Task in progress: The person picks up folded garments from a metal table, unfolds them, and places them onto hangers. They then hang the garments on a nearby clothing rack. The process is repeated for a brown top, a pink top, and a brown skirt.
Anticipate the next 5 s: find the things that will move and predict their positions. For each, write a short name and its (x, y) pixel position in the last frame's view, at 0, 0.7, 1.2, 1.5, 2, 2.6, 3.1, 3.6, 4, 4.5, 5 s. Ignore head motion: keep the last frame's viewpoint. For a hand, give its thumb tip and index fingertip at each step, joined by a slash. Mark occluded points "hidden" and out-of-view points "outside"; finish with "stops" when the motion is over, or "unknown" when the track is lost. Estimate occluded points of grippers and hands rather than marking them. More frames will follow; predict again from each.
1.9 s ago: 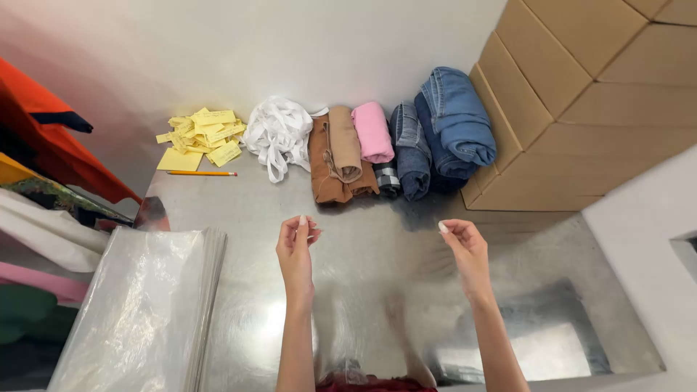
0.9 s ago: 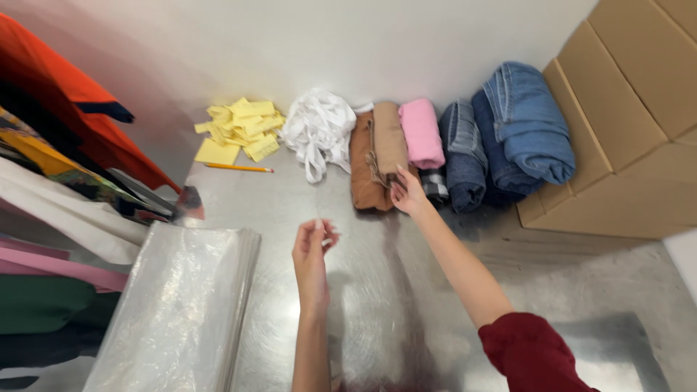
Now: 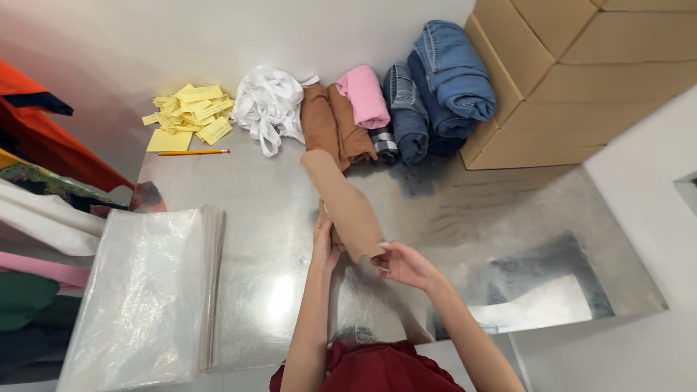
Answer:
tan long-sleeved top: (344, 207) outside outside outside outside outside outside outside outside outside outside
left hand: (336, 219)/(334, 215) (371, 315)/(372, 319) outside/(243, 377) outside outside outside outside outside outside outside outside
right hand: (383, 245)/(377, 250) (482, 312)/(445, 318) (579, 365)/(505, 341) outside/(450, 382) outside outside outside outside outside outside outside

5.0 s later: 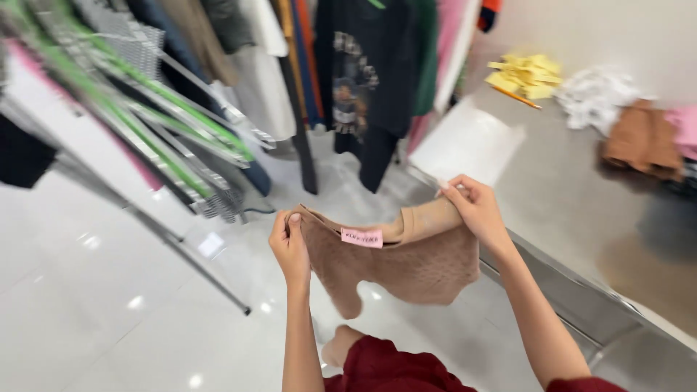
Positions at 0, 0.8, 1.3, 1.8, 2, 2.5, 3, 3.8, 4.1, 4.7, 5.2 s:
tan long-sleeved top: (387, 256) (294, 200) (316, 194) (371, 247) (393, 269) (419, 293) (429, 266) (434, 273) (440, 266) (456, 266) (486, 283)
white wire hanger: (212, 93) (153, 61) (194, 11) (321, 96) (349, 111) (513, 176) (574, 213) (480, 246) (495, 242) (519, 242) (529, 244)
left hand: (294, 212)/(302, 225) (281, 156)/(286, 166) (279, 144)/(287, 157) (357, 166)/(374, 166) (381, 185)/(386, 210) (408, 223)/(407, 230) (381, 207)/(383, 212) (388, 199)/(379, 221) (407, 208)/(395, 229) (439, 228)/(449, 218) (436, 222)/(437, 219)
right hand: (442, 182)/(440, 190) (267, 121)/(270, 128) (308, 96)/(311, 102) (417, 197)/(415, 205) (417, 227)/(417, 235) (546, 216)/(517, 212) (596, 236)/(573, 237) (488, 257)/(487, 275) (517, 235)/(516, 233) (550, 219)/(539, 223) (542, 213)/(516, 230)

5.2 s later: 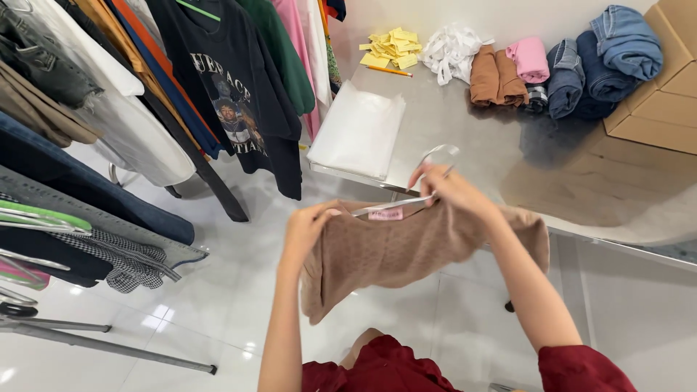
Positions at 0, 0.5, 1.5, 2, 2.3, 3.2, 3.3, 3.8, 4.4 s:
tan long-sleeved top: (403, 245) (388, 245) (293, 199) (222, 86) (194, 50) (241, 82) stops
white wire hanger: (408, 199) (383, 194) (254, 121) outside outside outside outside hidden hidden
left hand: (338, 207)/(340, 204) (347, 199)/(344, 202) (204, 151)/(203, 154) (164, 60)/(169, 54) (146, 43)/(154, 43) (181, 89)/(193, 91) (196, 104)/(207, 106) (314, 138)/(322, 142) (456, 89)/(461, 95)
right hand: (421, 167)/(409, 189) (393, 186)/(392, 182) (346, 142)/(357, 156) (256, 48)/(258, 60) (228, 18)/(231, 31) (300, 64)/(298, 58) (318, 84)/(317, 77) (461, 163)/(462, 157) (523, 124)/(522, 121)

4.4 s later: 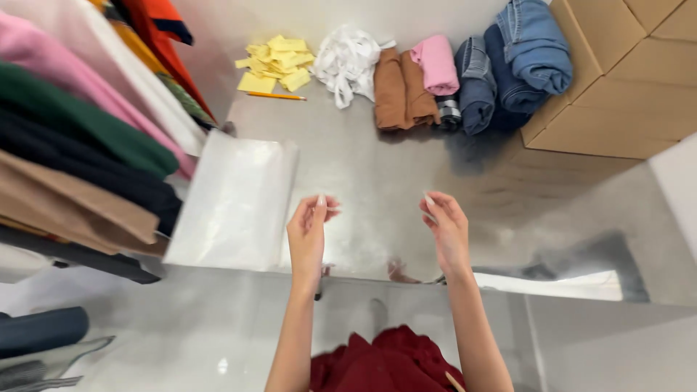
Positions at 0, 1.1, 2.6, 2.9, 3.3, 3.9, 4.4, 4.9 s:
pink printed top: (437, 65) (431, 87) (259, 328) (249, 342) (196, 390) outside outside outside
left hand: (323, 196)/(334, 199) (384, 142)/(381, 146) (186, 362)/(216, 336) (173, 384)/(183, 359) outside/(157, 380) outside/(136, 386) outside/(202, 383) outside
right hand: (428, 202)/(427, 195) (441, 104)/(449, 111) (299, 285)/(291, 281) (291, 291)/(291, 285) (223, 390)/(240, 353) outside outside/(208, 388) outside

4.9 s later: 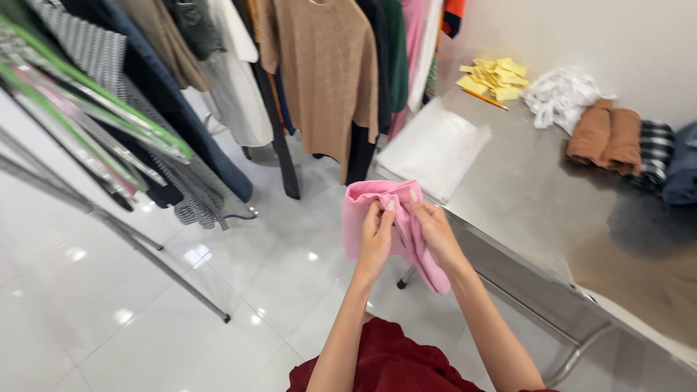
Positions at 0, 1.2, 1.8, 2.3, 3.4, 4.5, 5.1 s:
pink printed top: (392, 226) (238, 258) (199, 201) (253, 229) (360, 241) (359, 252) (368, 242)
green plastic hanger: (109, 93) (109, 93) (101, 69) (201, 57) (463, 190) (430, 198) (394, 204)
left hand: (389, 205)/(396, 212) (179, 223)/(175, 225) (177, 187)/(177, 195) (199, 181)/(208, 187) (361, 190)/(360, 201) (363, 200)/(362, 213) (312, 200)/(321, 207)
right hand: (408, 196)/(394, 210) (234, 160)/(221, 149) (186, 125)/(199, 132) (313, 138)/(310, 144) (456, 197)/(447, 203) (446, 209)/(424, 221) (414, 219)/(417, 219)

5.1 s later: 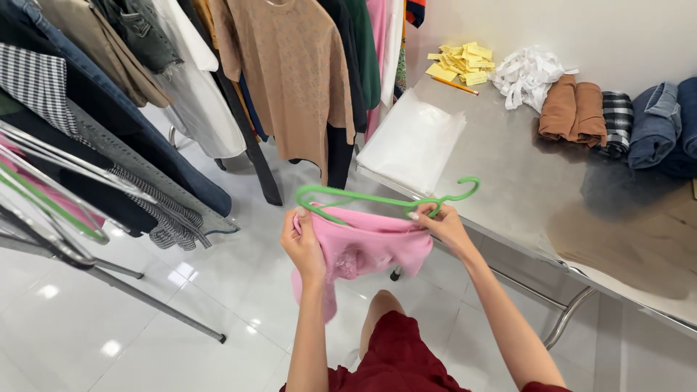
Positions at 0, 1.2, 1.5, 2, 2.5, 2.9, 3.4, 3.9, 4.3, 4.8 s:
pink printed top: (365, 248) (391, 256) (411, 249) (528, 249) (508, 260) (496, 264) (437, 271) (427, 272) (404, 249) (355, 251)
green plastic hanger: (387, 207) (430, 196) (428, 200) (445, 241) (450, 230) (437, 235) (449, 232) (433, 222) (401, 213) (358, 193)
left hand: (301, 213)/(311, 219) (340, 219)/(342, 217) (332, 205)/(330, 212) (322, 204)/(322, 214) (388, 221)/(392, 228) (412, 268)/(410, 241) (337, 228)/(345, 225) (371, 220)/(376, 216) (332, 223)/(331, 226) (327, 198)/(329, 196)
right hand: (408, 218)/(410, 217) (461, 175)/(473, 188) (462, 178)/(474, 192) (438, 207)/(447, 213) (444, 195)/(456, 203) (434, 194)/(445, 205) (471, 202)/(473, 214) (434, 192)/(442, 203) (404, 177)/(415, 192) (377, 169)/(376, 165)

